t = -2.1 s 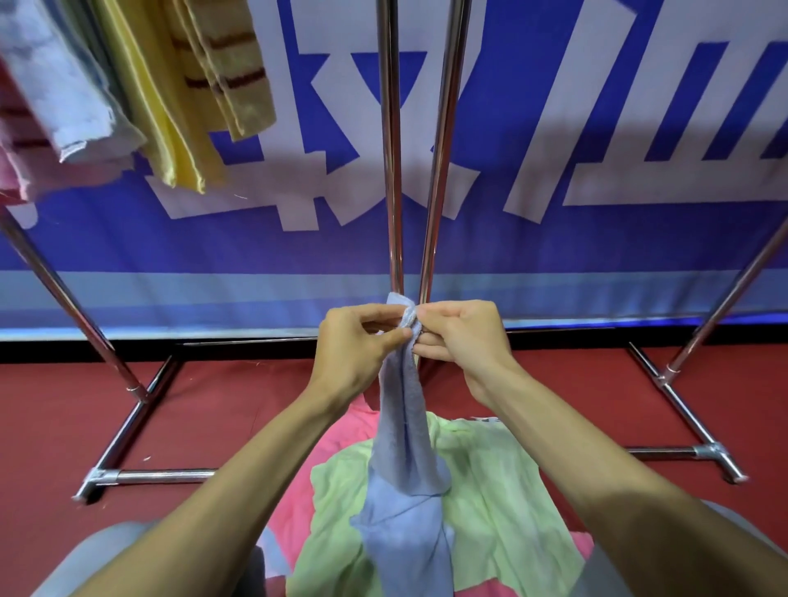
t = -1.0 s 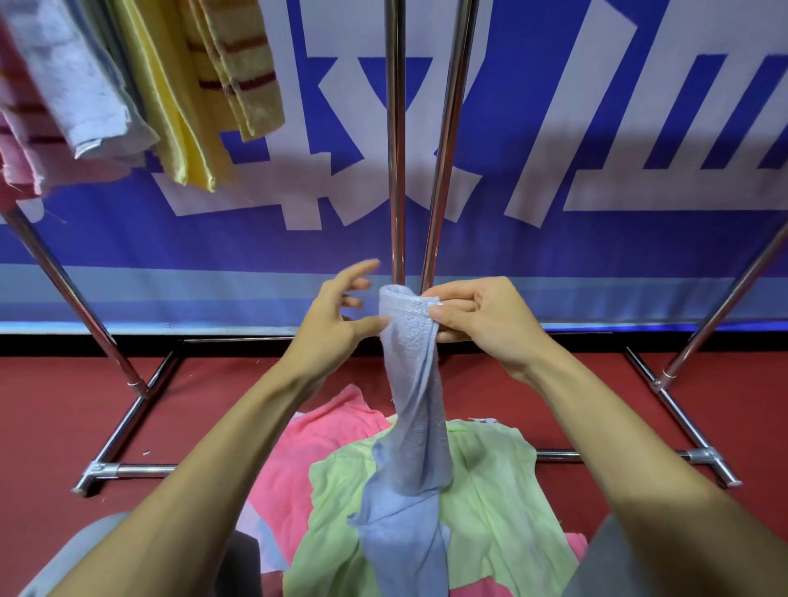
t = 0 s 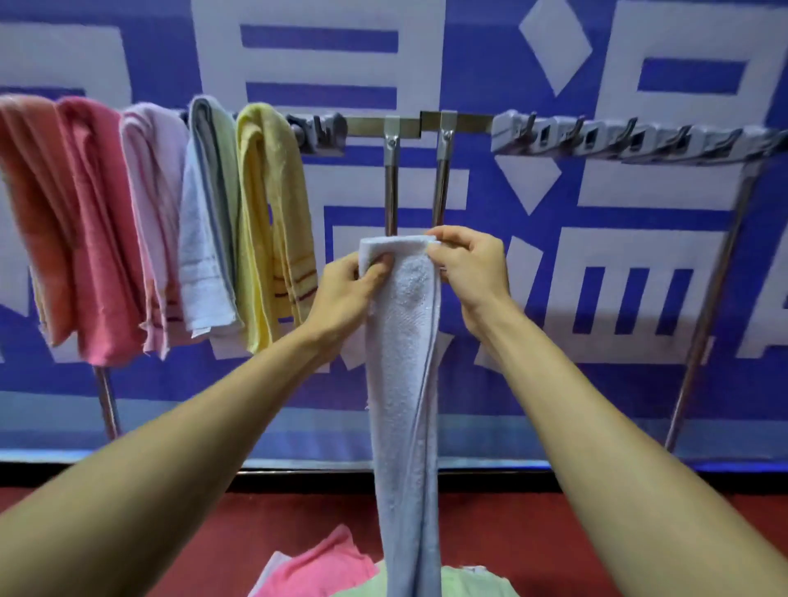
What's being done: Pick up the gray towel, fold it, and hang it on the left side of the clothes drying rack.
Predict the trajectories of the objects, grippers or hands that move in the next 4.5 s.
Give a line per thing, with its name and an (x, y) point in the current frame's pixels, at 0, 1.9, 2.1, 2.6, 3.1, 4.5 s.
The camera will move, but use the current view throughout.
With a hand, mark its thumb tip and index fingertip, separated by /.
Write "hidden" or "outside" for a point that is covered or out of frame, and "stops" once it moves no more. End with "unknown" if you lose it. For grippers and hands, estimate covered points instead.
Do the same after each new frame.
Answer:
gray-blue towel: (404, 412) (419, 404) (419, 411) (411, 379) (417, 359) (306, 201)
left hand: (388, 257)/(399, 267) (313, 304)/(334, 306) (380, 320)/(397, 351) (413, 256)/(427, 263) (476, 178)/(444, 238) (290, 88)/(306, 110)
right hand: (429, 250)/(420, 236) (418, 288)/(414, 282) (428, 252)/(429, 244) (467, 252)/(469, 252) (434, 238)/(426, 259) (349, 101)/(340, 117)

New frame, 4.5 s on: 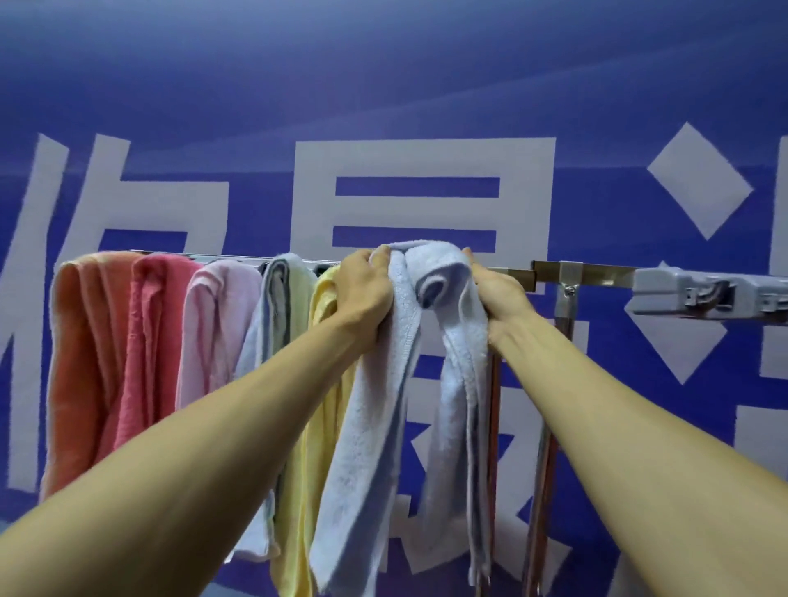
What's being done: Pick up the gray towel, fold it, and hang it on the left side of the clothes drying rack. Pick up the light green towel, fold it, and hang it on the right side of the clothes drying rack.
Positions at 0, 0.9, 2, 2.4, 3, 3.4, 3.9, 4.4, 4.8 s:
gray-blue towel: (388, 382) outside stops
left hand: (382, 241)/(398, 263) (394, 491)/(419, 484) outside outside outside outside outside outside outside
right hand: (451, 254)/(438, 269) (500, 461)/(491, 466) outside outside outside outside outside outside outside

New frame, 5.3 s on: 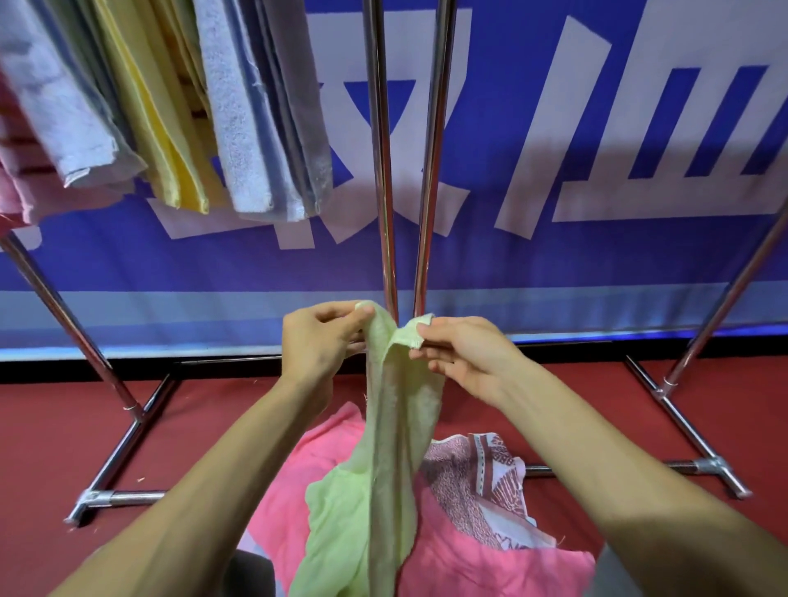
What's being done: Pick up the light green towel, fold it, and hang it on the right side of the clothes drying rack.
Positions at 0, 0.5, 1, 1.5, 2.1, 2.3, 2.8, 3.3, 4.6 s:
light green towel: (388, 455) (395, 478) (385, 476) (371, 476) (350, 492) (371, 497) (363, 492) (310, 403) (390, 421)
left hand: (370, 307)/(372, 309) (411, 327)/(409, 318) (388, 318)/(400, 327) (353, 307)/(368, 319) (367, 335)/(364, 331) (352, 358)/(355, 339) (328, 322)/(330, 323) (255, 168)/(270, 162) (334, 288)/(346, 287)
right hand: (413, 331)/(411, 331) (406, 333)/(410, 334) (438, 313)/(429, 321) (395, 322)/(413, 382) (386, 395)/(421, 395) (411, 387)/(452, 377) (432, 345)/(444, 331) (433, 127)/(430, 135) (440, 278)/(438, 276)

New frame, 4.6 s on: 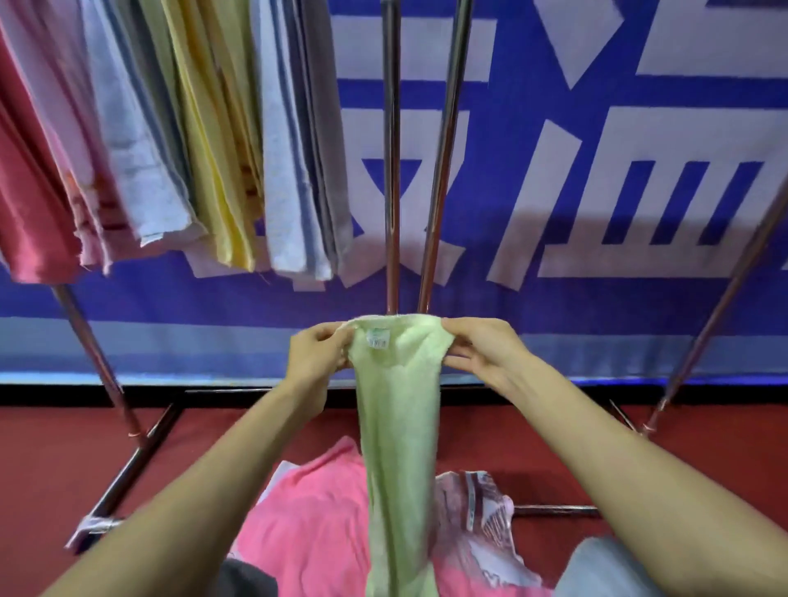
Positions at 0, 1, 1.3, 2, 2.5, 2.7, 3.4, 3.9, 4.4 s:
light green towel: (400, 449) (411, 496) (415, 501) (404, 514) (404, 497) (406, 493) (432, 267) (465, 230) (463, 279)
left hand: (350, 333)/(360, 334) (377, 385)/(382, 390) (385, 380)/(387, 378) (370, 380)/(383, 370) (404, 383)/(401, 356) (404, 364)/(405, 368) outside outside outside
right hand: (439, 329)/(438, 328) (447, 367)/(446, 359) (435, 362)/(431, 363) (395, 392)/(404, 376) (425, 365)/(412, 359) (434, 354)/(424, 338) outside outside (481, 219)/(453, 205)

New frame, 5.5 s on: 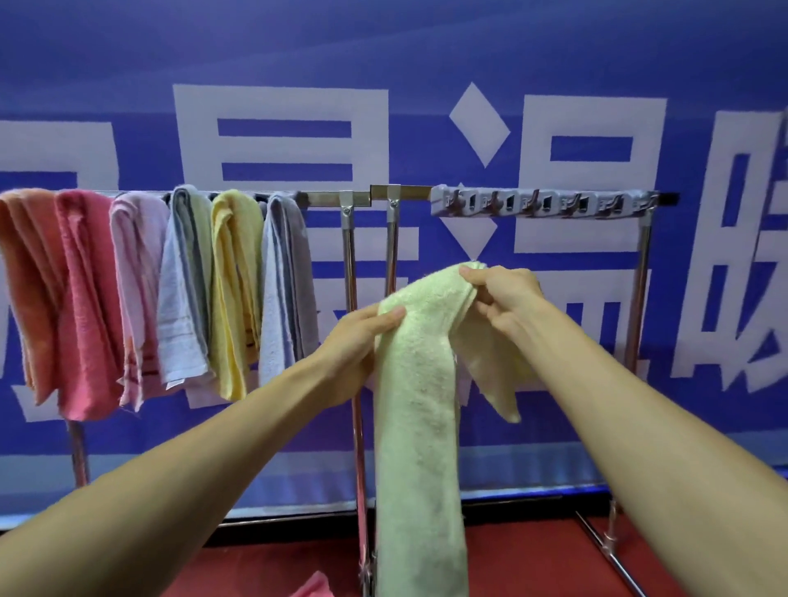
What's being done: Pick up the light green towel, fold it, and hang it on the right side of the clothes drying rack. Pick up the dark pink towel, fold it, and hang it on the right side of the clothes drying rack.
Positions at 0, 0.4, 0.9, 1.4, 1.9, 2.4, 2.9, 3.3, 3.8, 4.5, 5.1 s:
light green towel: (421, 400) (429, 358) (436, 271) (439, 261) (451, 290) (450, 293) (432, 367) stops
dark pink towel: (314, 586) (314, 586) (314, 586) (314, 586) (314, 586) (314, 586) (314, 586) (314, 586) outside outside (324, 558)
left hand: (407, 311)/(417, 311) (460, 248)/(461, 266) (439, 226)/(446, 249) (443, 176)/(452, 190) (443, 203)/(445, 214) (425, 240)/(428, 240) (414, 392)/(417, 401) (386, 584)/(392, 588) outside outside (364, 519)/(375, 504)
right hand: (456, 274)/(462, 274) (456, 235)/(427, 264) (470, 221)/(455, 220) (479, 171)/(479, 178) (469, 224)/(465, 228) (487, 251)/(475, 252) (455, 394)/(452, 401) (452, 552)/(447, 559) outside outside (354, 494)/(373, 472)

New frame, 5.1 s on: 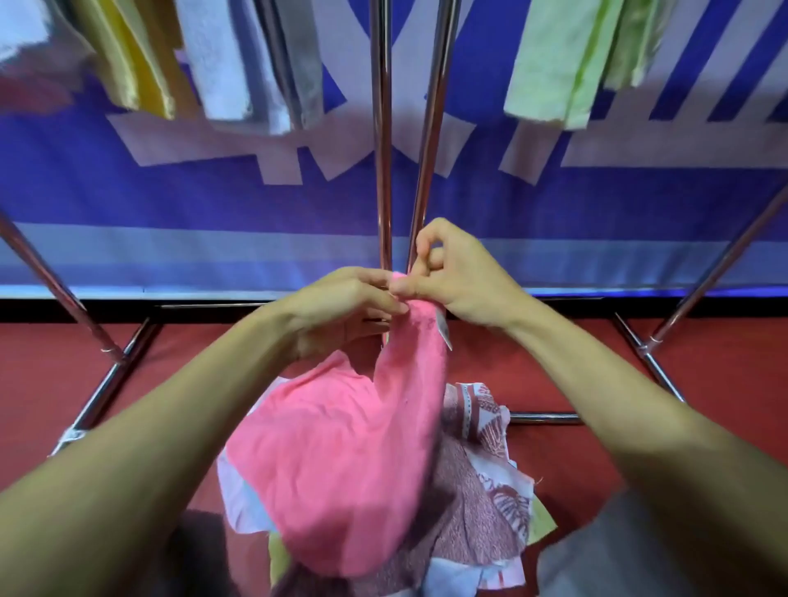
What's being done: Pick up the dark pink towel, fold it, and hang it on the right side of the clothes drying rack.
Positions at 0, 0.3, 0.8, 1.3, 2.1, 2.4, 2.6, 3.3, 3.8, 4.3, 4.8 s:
dark pink towel: (357, 449) (358, 358) (345, 369) (296, 330) (393, 353) (422, 352) (413, 359) (379, 357) (373, 373) (355, 410) (237, 101)
left hand: (408, 323)/(424, 303) (411, 285)/(411, 285) (376, 210)/(377, 225) (257, 171)/(255, 167) (387, 231)/(393, 237) (423, 253)/(433, 253) (420, 281)/(421, 260) (374, 221)/(369, 238) (371, 260)/(351, 253) (328, 250)/(341, 253) outside
right hand: (391, 288)/(424, 257) (406, 259)/(442, 231) (387, 318)/(379, 315) (409, 375)/(420, 366) (413, 261)/(406, 269) (418, 251)/(415, 259) (415, 258)/(408, 266) (400, 240)/(360, 321) (438, 306)/(450, 310) (454, 294)/(462, 287) outside

